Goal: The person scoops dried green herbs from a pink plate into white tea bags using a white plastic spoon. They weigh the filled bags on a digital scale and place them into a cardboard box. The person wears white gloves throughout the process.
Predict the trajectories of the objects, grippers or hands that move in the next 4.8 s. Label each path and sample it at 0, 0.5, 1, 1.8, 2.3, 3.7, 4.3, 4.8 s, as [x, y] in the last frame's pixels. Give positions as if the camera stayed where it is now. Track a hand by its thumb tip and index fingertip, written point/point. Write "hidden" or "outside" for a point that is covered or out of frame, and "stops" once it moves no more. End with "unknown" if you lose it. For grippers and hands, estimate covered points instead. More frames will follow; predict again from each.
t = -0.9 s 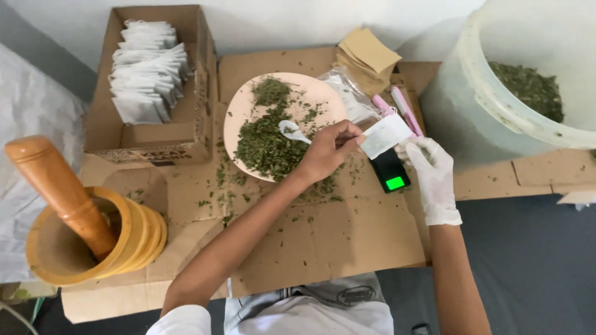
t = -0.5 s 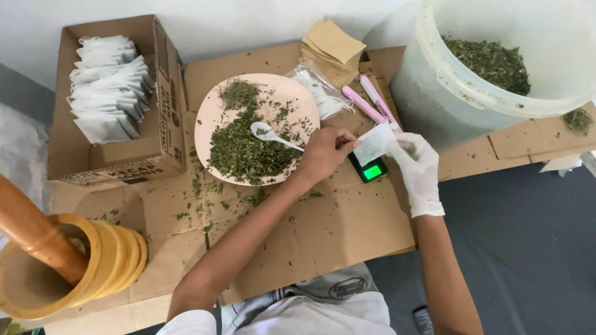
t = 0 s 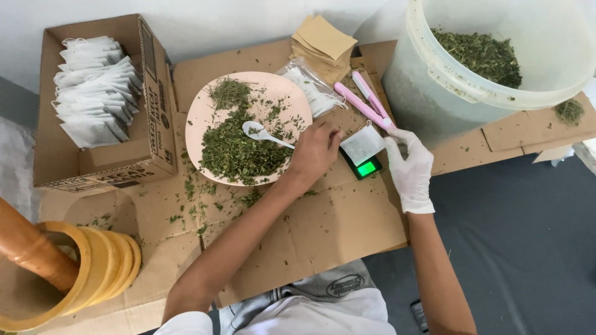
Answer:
white tea bag: [362, 145] [362, 145] [362, 145] [296, 137] [241, 127] [223, 118] [237, 128] [247, 133]
white plastic spoon: [266, 136] [266, 136] [266, 136] [266, 136] hidden [278, 105] [275, 106] [274, 121]
left hand: [338, 134]/[337, 136] [336, 131]/[332, 136] [335, 130]/[332, 135] [281, 134]/[270, 101] [233, 117]/[230, 119] [230, 118]/[215, 118] [244, 130]/[233, 116] [249, 138]/[246, 123]
right hand: [387, 139]/[388, 131] [396, 140]/[394, 134] [390, 142]/[390, 134] [303, 134]/[302, 106] [263, 142]/[273, 132] [281, 114]/[274, 101] [295, 107]/[283, 111] [291, 109]/[275, 125]

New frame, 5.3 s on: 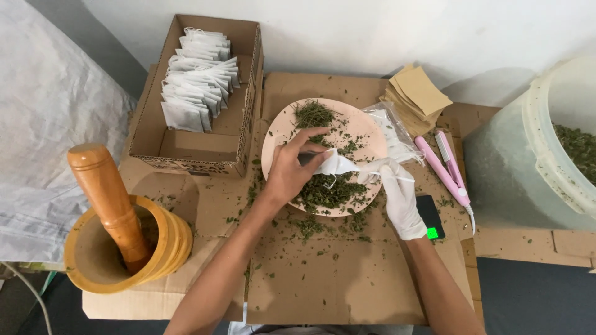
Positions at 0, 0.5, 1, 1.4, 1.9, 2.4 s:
white tea bag: [328, 163] [327, 164] [337, 145] [339, 145] [338, 146] [333, 143]
white plastic spoon: [365, 170] [364, 169] [374, 157] stops
left hand: [326, 155]/[327, 130] [328, 152]/[329, 136] [326, 149]/[327, 144] [326, 149]/[330, 146] [321, 144]/[328, 144] [317, 142]/[321, 147]
right hand: [383, 165]/[360, 171] [385, 166]/[360, 172] [394, 160]/[375, 157] [388, 160]/[380, 173] [383, 157]/[372, 158] [391, 156]/[374, 156]

